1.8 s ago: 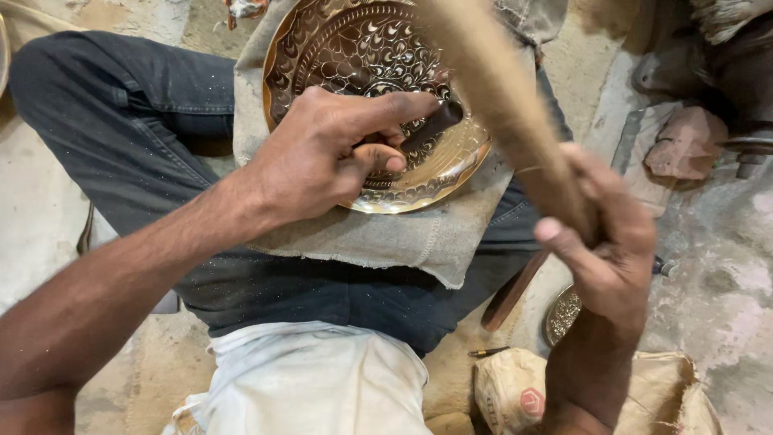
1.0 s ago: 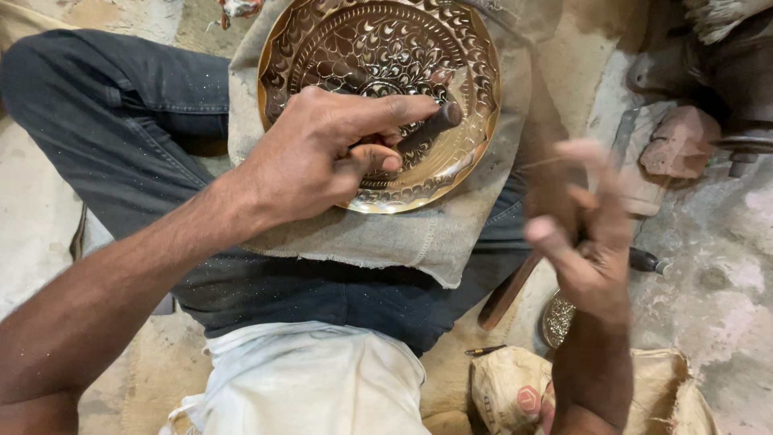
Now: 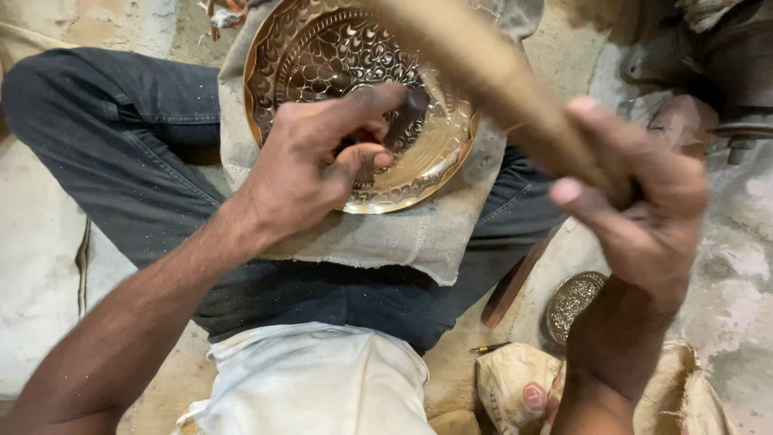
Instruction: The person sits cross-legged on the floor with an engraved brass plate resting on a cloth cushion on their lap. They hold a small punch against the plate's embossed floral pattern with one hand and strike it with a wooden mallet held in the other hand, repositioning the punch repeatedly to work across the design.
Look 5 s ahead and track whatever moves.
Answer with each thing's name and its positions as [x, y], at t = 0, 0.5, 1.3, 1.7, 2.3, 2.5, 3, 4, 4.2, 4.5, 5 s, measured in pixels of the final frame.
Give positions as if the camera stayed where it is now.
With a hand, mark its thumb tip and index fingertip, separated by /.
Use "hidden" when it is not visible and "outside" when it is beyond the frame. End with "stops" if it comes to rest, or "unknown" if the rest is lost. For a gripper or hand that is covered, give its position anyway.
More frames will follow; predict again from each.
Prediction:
small dark metal punch: [402, 123] [399, 113] [404, 111] [408, 112] [418, 120] [418, 132] [377, 116] [352, 116] [350, 113] [345, 112] [351, 108]
long wooden mallet stick: [495, 82] [579, 51] [570, 60] [553, 63] [498, 77] [482, 93] [507, 76] [519, 78] [539, 50] [535, 39] [512, 39]
left hand: [384, 147]/[405, 89] [381, 139]/[401, 77] [384, 144]/[402, 77] [387, 142]/[410, 71] [398, 158]/[418, 92] [400, 156]/[431, 105] [379, 140]/[385, 90] [373, 127]/[365, 98] [359, 139]/[353, 103] [352, 135]/[352, 104] [366, 131]/[354, 90]
right hand: [559, 188]/[587, 121] [565, 148]/[608, 69] [573, 156]/[605, 82] [574, 169]/[597, 101] [591, 184]/[618, 115] [564, 196]/[589, 137] [549, 179]/[594, 107] [556, 175]/[610, 83] [530, 163]/[562, 58] [530, 150]/[520, 41] [564, 137]/[565, 29]

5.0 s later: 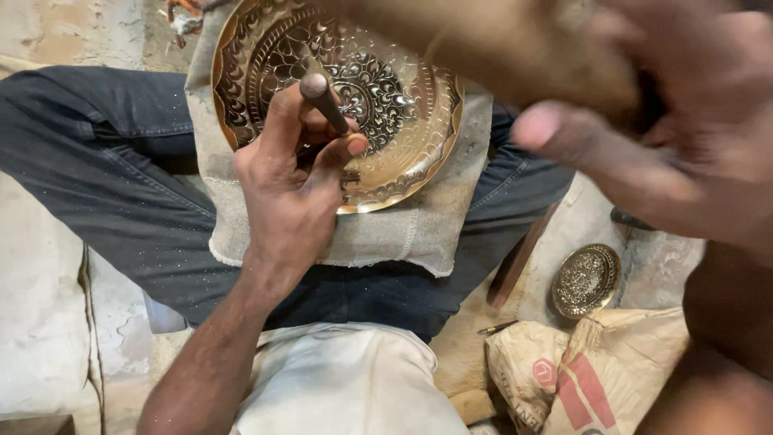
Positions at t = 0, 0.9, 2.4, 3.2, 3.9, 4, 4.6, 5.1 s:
small dark metal punch: [331, 111] [342, 109] [437, 200] [465, 192] [478, 201] [478, 205] [469, 214] [499, 202]
long wooden mallet stick: [483, 36] [370, 52] [487, 278] [503, 266] [511, 265] [549, 319] [524, 275] [531, 268]
left hand: [349, 133]/[332, 94] [346, 132]/[342, 78] [347, 171]/[390, 191] [368, 181]/[411, 201] [378, 191]/[420, 204] [380, 196]/[424, 209] [390, 204]/[438, 216] [446, 189]/[499, 192]
right hand: [543, 133]/[536, 24] [492, 145]/[464, 38] [428, 308]/[424, 305] [450, 320]/[459, 297] [445, 310]/[457, 290] [466, 326]/[480, 299] [466, 326]/[474, 307] [475, 316]/[488, 300]

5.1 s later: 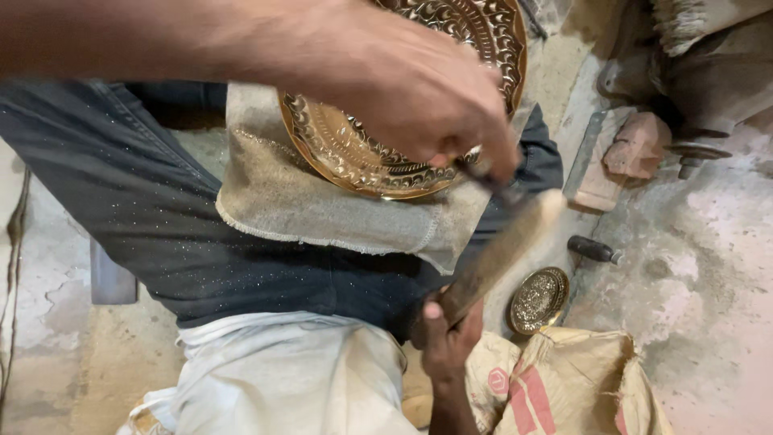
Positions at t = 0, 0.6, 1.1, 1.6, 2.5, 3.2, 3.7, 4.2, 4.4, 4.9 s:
small dark metal punch: [483, 179] [492, 112] [494, 96] [473, 104] [456, 120] [440, 131] [455, 144] [437, 126] [434, 124] [428, 125]
long wooden mallet stick: [492, 262] [626, 123] [590, 123] [569, 122] [610, 170] [513, 147] [508, 142] [574, 189] [552, 182] [504, 150]
left hand: [431, 158]/[483, 169] [450, 120]/[526, 84] [460, 108]/[532, 70] [441, 118]/[499, 74] [425, 130]/[476, 101] [410, 120]/[471, 101] [422, 139]/[488, 125] [393, 122]/[461, 105] [388, 113]/[453, 102] [380, 117]/[444, 103]
right hand: [432, 306]/[446, 291] [546, 215]/[594, 188] [551, 224]/[588, 190] [581, 212]/[630, 150] [570, 217]/[638, 168] [547, 232]/[586, 177] [505, 241]/[558, 201] [562, 250]/[616, 208] [532, 233]/[598, 184] [509, 239]/[556, 195]

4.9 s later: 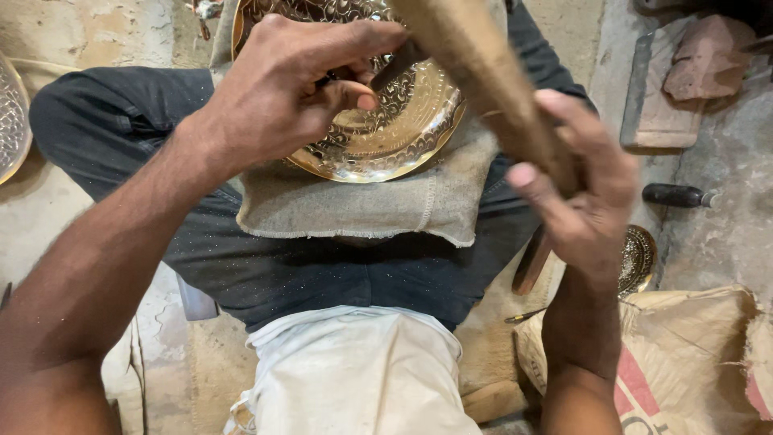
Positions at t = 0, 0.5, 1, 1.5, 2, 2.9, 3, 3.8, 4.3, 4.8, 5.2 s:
small dark metal punch: [394, 69] [391, 71] [380, 78] [379, 116] [392, 155] [390, 136] [389, 135] [396, 127] [404, 127] [333, 51] [354, 72]
long wooden mallet stick: [486, 75] [530, 89] [551, 94] [549, 161] [482, 220] [473, 208] [548, 239] [488, 201] [497, 223] [574, 63] [547, 29]
left hand: [351, 74]/[397, 41] [364, 88]/[399, 38] [359, 95]/[393, 40] [352, 128]/[410, 93] [356, 133]/[413, 144] [355, 152]/[415, 117] [355, 149]/[416, 115] [363, 137]/[422, 109] [362, 137]/[421, 108] [336, 93]/[329, 11] [335, 104]/[346, 37]
right hand: [511, 168]/[555, 108] [503, 164]/[564, 109] [509, 187]/[580, 121] [479, 268]/[479, 233] [422, 285]/[437, 264] [447, 286]/[448, 263] [454, 291]/[458, 264] [448, 280]/[450, 266] [456, 283]/[457, 269] [512, 211]/[555, 177] [535, 126]/[584, 39]

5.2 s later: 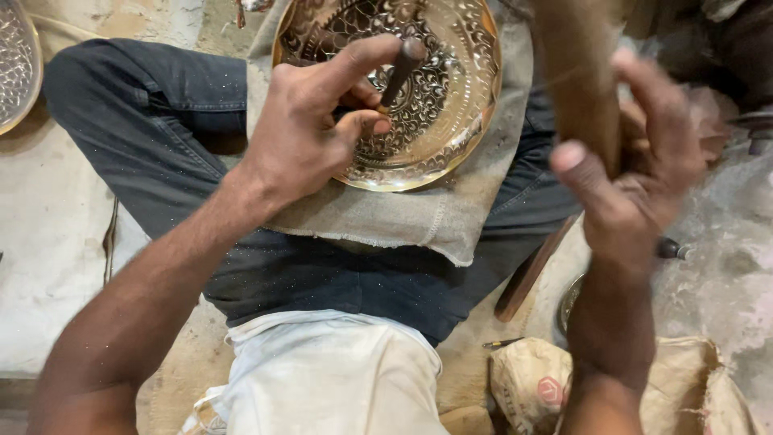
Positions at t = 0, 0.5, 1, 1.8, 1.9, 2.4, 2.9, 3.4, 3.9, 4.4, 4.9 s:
small dark metal punch: [397, 79] [396, 83] [395, 85] [395, 82] [396, 80] [384, 72] [413, 139] [406, 148] [401, 154] [392, 152] [390, 149]
long wooden mallet stick: [577, 66] [562, 74] [490, 70] [553, 77] [511, 71] [557, 71] [513, 217] [512, 268] [474, 252] [477, 254] [497, 251]
left hand: [371, 107]/[399, 45] [372, 108]/[400, 47] [374, 106]/[402, 42] [365, 99]/[400, 50] [363, 98]/[398, 48] [366, 86]/[393, 34] [369, 125]/[437, 124] [371, 132]/[429, 138] [362, 151]/[425, 149] [312, 138]/[384, 140] [314, 139]/[386, 141]
right hand: [555, 152]/[609, 80] [551, 144]/[594, 69] [535, 147]/[569, 66] [554, 142]/[597, 68] [527, 145]/[558, 81] [548, 162]/[581, 95] [453, 282]/[458, 261] [414, 304]/[429, 281] [411, 301]/[423, 279] [407, 301]/[421, 282] [406, 294]/[424, 272]

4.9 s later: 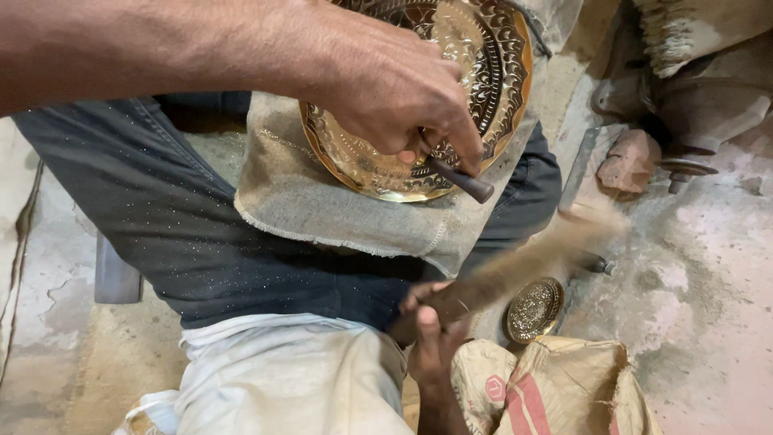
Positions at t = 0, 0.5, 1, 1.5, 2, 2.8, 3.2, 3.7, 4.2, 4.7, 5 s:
small dark metal punch: [454, 176] [456, 178] [460, 172] [456, 182] outside [441, 84] [455, 101] [444, 108] [444, 95] stops
long wooden mallet stick: [507, 272] [488, 254] [475, 252] [533, 320] [645, 166] [597, 63] [528, 75] [507, 77] [532, 50] [557, 57] [608, 76]
left hand: [377, 156]/[447, 167] [416, 156]/[467, 174] [416, 153]/[473, 164] [417, 141]/[479, 176] outside [441, 138]/[461, 77] [436, 139]/[472, 75] [426, 137]/[462, 81] [420, 112]/[463, 65] [428, 123]/[463, 56] [420, 121]/[463, 57]
right hand: [419, 307]/[431, 285] [427, 307]/[436, 286] [426, 316]/[438, 296] [434, 331]/[438, 307] [516, 223]/[547, 219] [558, 159]/[606, 111] [558, 183]/[596, 119] [585, 173]/[600, 108] [587, 154]/[633, 72] [575, 179]/[602, 110] [590, 155]/[640, 85]

